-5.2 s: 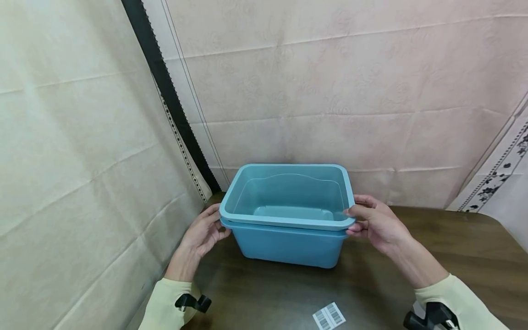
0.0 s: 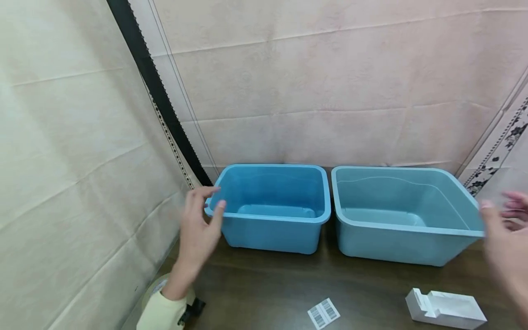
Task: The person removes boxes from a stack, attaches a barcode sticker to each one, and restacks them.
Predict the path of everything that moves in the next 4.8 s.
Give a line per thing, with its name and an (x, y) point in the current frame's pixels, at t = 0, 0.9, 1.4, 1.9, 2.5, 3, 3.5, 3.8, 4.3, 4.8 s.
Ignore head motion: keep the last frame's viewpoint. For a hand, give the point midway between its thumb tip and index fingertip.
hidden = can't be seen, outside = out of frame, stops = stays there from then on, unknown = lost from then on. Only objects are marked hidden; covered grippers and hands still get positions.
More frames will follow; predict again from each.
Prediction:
white sticker backing sheet: (323, 313) (324, 312) (324, 313) (322, 274) (327, 267) (328, 269) (330, 271) (333, 270) (331, 310) (330, 311)
barcode sticker: (317, 316) (318, 314) (318, 314) (316, 269) (322, 265) (322, 264) (321, 267) (311, 264) (305, 259) (311, 266)
barcode sticker: (329, 310) (330, 309) (329, 313) (328, 278) (332, 268) (333, 270) (335, 271) (342, 272) (337, 310) (337, 311)
left hand: (220, 197) (314, 314) (314, 317) (315, 271) (324, 264) (323, 266) (322, 270) (309, 266) (300, 261) (303, 266)
right hand: (489, 195) (323, 312) (327, 311) (322, 278) (325, 265) (326, 266) (328, 267) (335, 271) (334, 303) (315, 267)

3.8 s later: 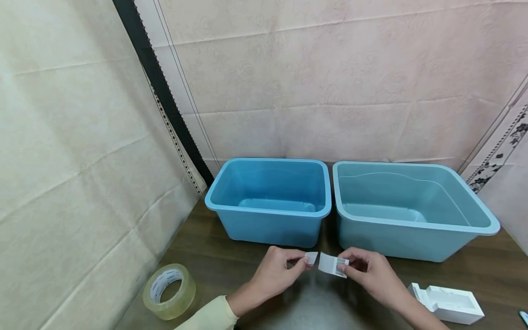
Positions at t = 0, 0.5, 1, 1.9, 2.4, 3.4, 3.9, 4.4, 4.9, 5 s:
white sticker backing sheet: (332, 265) (330, 304) stops
barcode sticker: (311, 258) (305, 253) (311, 260) (290, 250) (273, 235) (262, 224) stops
barcode sticker: (342, 267) (336, 304) stops
left hand: (309, 260) (300, 256) (303, 260) (284, 250) (267, 233) (255, 223) (253, 222) (252, 222) (288, 258) (300, 271)
right hand: (335, 266) (332, 297) (314, 262) (292, 252) (275, 239) (264, 226) (261, 228) (267, 229) (305, 262) (311, 270)

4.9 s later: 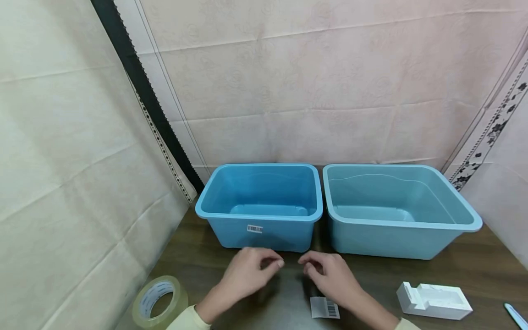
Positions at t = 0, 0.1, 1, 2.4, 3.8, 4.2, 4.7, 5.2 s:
white sticker backing sheet: (325, 308) (325, 308) (325, 294) (303, 273) (303, 303) (303, 303) (303, 303) hidden
barcode sticker: (332, 309) (332, 309) (330, 296) (342, 267) (335, 272) (354, 262) (387, 258) (404, 242)
left hand: (282, 263) (294, 275) (320, 289) (305, 269) (332, 269) (349, 264) (380, 256) (397, 246)
right hand: (299, 266) (306, 274) (328, 291) (343, 267) (333, 281) (353, 269) (391, 252) (408, 240)

